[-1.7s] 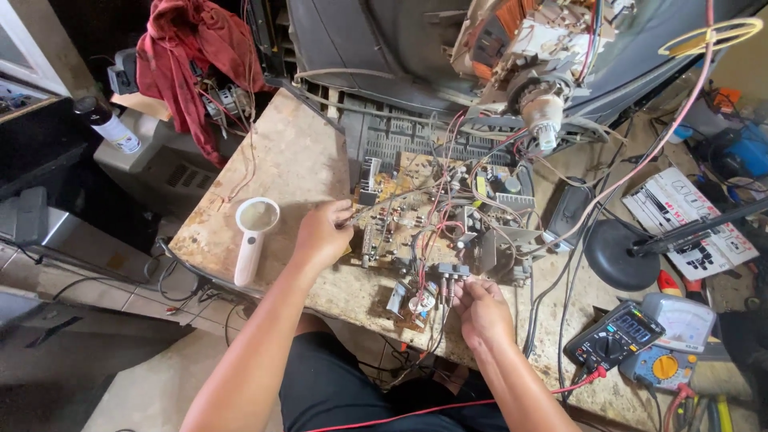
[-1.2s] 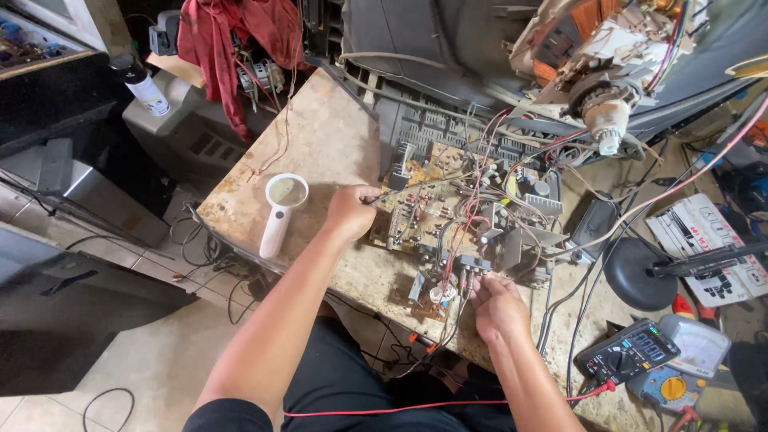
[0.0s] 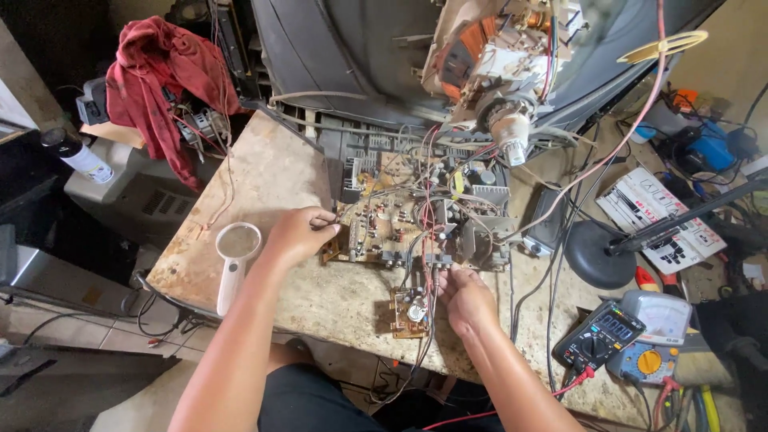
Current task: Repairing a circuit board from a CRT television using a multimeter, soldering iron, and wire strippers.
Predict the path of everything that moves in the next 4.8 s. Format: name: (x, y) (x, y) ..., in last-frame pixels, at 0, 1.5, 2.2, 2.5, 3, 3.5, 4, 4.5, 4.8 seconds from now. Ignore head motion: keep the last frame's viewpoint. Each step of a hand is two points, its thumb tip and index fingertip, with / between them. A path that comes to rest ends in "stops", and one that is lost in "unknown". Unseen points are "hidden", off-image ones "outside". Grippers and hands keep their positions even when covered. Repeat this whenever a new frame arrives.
left hand: (336, 233)/(336, 223) (338, 273)/(327, 234) (368, 282)/(329, 242) (368, 279)/(331, 241) (365, 277)/(331, 241) (366, 274)/(333, 240) (375, 261)/(329, 233) (366, 263)/(333, 239) (400, 329)/(387, 280)
right hand: (457, 271)/(461, 273) (546, 202)/(535, 203) (492, 157)/(507, 158) (500, 149)/(511, 154) (512, 151)/(529, 167) (500, 161)/(506, 154) (496, 155)/(500, 163) (526, 175)/(528, 179) (563, 281)/(558, 261)

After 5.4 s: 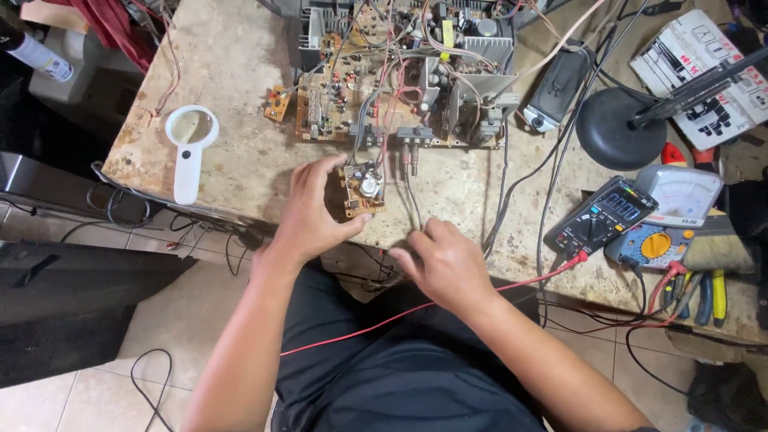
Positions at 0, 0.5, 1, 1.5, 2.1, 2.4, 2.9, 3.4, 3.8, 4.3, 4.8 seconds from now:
small CRT socket board with green underside: (364, 188) (378, 192) (379, 199) (369, 204) (344, 207) (352, 194) (347, 223) (337, 223) (361, 222) (359, 212) (365, 207)
gray RCA cable: (414, 210) (449, 166) (420, 169) stops
left hand: (364, 222)/(343, 156) (373, 221)/(362, 168) (379, 232)/(365, 171) (356, 228)/(361, 190) (309, 223)/(337, 197) (325, 213)/(347, 179) (320, 243)/(343, 203) (320, 250)/(336, 201) (346, 247)/(349, 193) (350, 238)/(343, 183) (355, 238)/(351, 184)
right hand: (394, 254)/(414, 245) (474, 179)/(475, 174) (405, 214)/(402, 195) (397, 223)/(392, 207) (380, 254)/(376, 219) (382, 247)/(383, 201) (379, 261)/(379, 226) (380, 36)/(409, 2) outside (423, 121)/(418, 102) (393, 237)/(388, 225)

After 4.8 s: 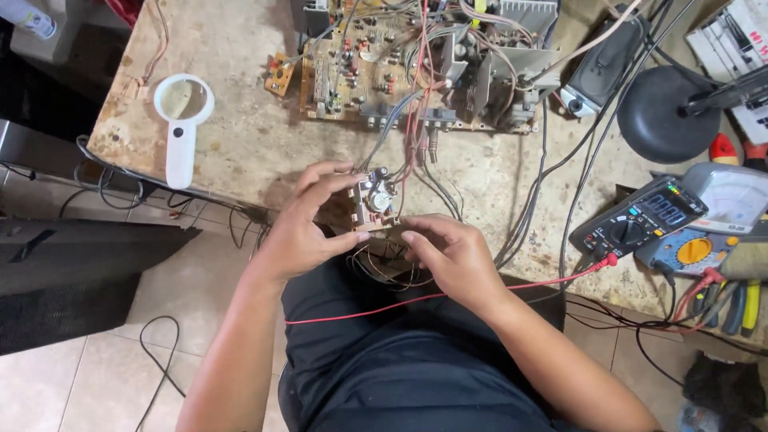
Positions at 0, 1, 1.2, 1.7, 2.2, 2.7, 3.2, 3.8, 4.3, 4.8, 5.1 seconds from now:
small CRT socket board with green underside: (377, 202) (374, 199) (380, 201) (380, 199) (387, 202) (398, 200) (420, 208) stops
black digital multimeter: (637, 220) (637, 220) (637, 220) (637, 220) (637, 220) (637, 220) (637, 220) (639, 197) (621, 181) stops
blue analog multimeter with yellow dial: (708, 223) (708, 223) (708, 223) (708, 223) (708, 223) (708, 223) (708, 223) (676, 219) stops
left hand: (364, 236)/(362, 178) (371, 222)/(365, 179) (356, 212)/(372, 189) (338, 179)/(401, 206) (364, 205)/(350, 185) (407, 224)/(380, 195) (480, 270)/(450, 233) (721, 166)/(669, 166) (682, 242)/(723, 210) (636, 322)/(635, 321) (637, 329)/(623, 326)
right hand: (407, 235)/(401, 221) (400, 238)/(402, 207) (417, 225)/(434, 183) (398, 233)/(422, 173) (411, 223)/(419, 171) (428, 217)/(429, 181) (707, 279)/(751, 254) (762, 159)/(737, 162) (668, 332)/(660, 319) (730, 304)/(759, 295) (757, 301)/outside

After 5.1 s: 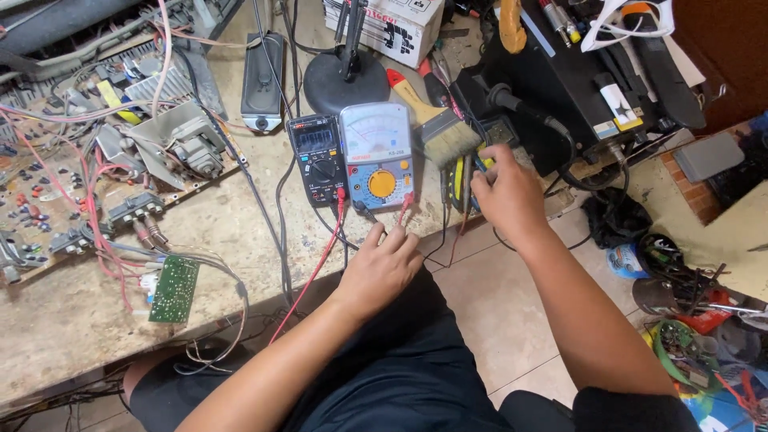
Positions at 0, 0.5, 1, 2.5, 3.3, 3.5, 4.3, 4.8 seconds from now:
small CRT socket board with green underside: (174, 289) (174, 289) (174, 289) (174, 289) (174, 289) (174, 289) (171, 281) (155, 288)
gray test probe with red lead: hidden (473, 170) (445, 172) hidden (322, 405) (240, 431) (142, 378) (90, 378)
gray test probe with black lead: hidden (480, 172) (451, 180) hidden (311, 399) (249, 411) (195, 255) (185, 267)
left hand: (417, 254)/(409, 259) (409, 263)/(406, 260) (419, 291)/(426, 263) (409, 271)/(415, 259) (317, 385)/(318, 357) (244, 425)/(255, 402) (160, 360)/(139, 346) (100, 366)/(92, 347)
right hand: (476, 175)/(484, 157) (471, 194)/(479, 160) (448, 197)/(458, 176) unknown

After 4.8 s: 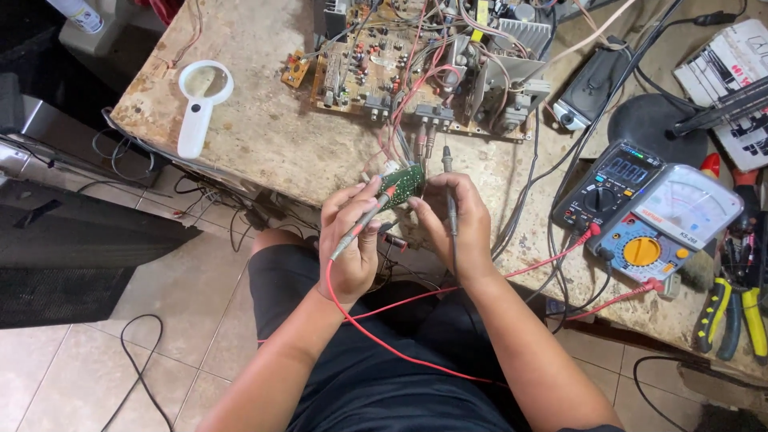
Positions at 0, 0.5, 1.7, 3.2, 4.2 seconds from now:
small CRT socket board with green underside: (400, 186) (390, 188) stops
gray test probe with red lead: (361, 224) (331, 199) (324, 199) (310, 205) (309, 195)
gray test probe with black lead: (450, 192) (440, 195) (435, 198) (438, 212) (439, 211)
left hand: (377, 223)/(375, 202) (342, 196)/(351, 186) (348, 191)/(346, 190) (327, 198)/(332, 197) (332, 183)/(333, 184)
right hand: (415, 199)/(431, 181) (415, 203)/(425, 192) (415, 195)/(419, 193) (408, 193)/(413, 178) (407, 194)/(412, 180)

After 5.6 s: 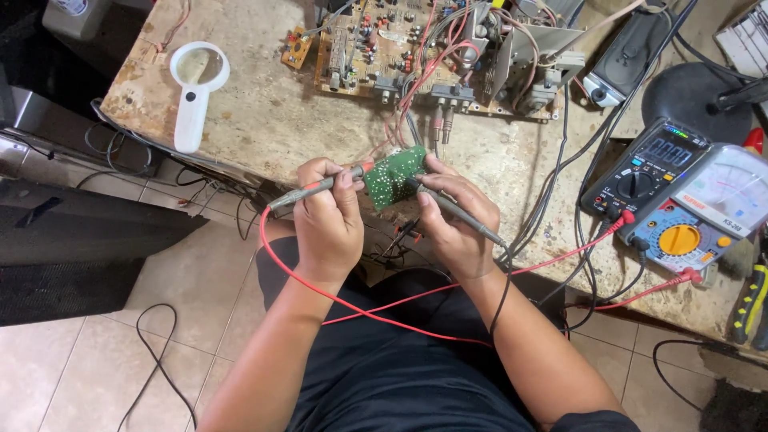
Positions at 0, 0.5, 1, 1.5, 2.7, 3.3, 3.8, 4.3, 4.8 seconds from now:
small CRT socket board with green underside: (395, 178) (395, 176) (395, 176) (395, 176) (402, 178) (416, 187) (408, 175) (397, 172) (400, 172)
gray test probe with red lead: (318, 187) (318, 188) (319, 188) (318, 187) (321, 197) (329, 234) (317, 204) (322, 185) (345, 177)
gray test probe with black lead: (458, 212) (453, 208) (451, 208) (457, 214) (483, 214) (454, 204) (462, 186) (449, 189) (456, 189)
left hand: (345, 170)/(345, 172) (346, 170)/(345, 173) (347, 171)/(345, 173) (347, 172)/(344, 173) (345, 182)/(346, 181) (342, 227)/(357, 224) (328, 182)/(332, 185) (385, 196)/(349, 185) (383, 201)/(353, 182)
right hand: (419, 193)/(421, 180) (417, 190)/(421, 174) (415, 190)/(420, 175) (417, 195)/(421, 185) (452, 183)/(451, 164) (397, 216)/(454, 150) (403, 205)/(454, 137) (390, 205)/(441, 139) (399, 209)/(442, 145)

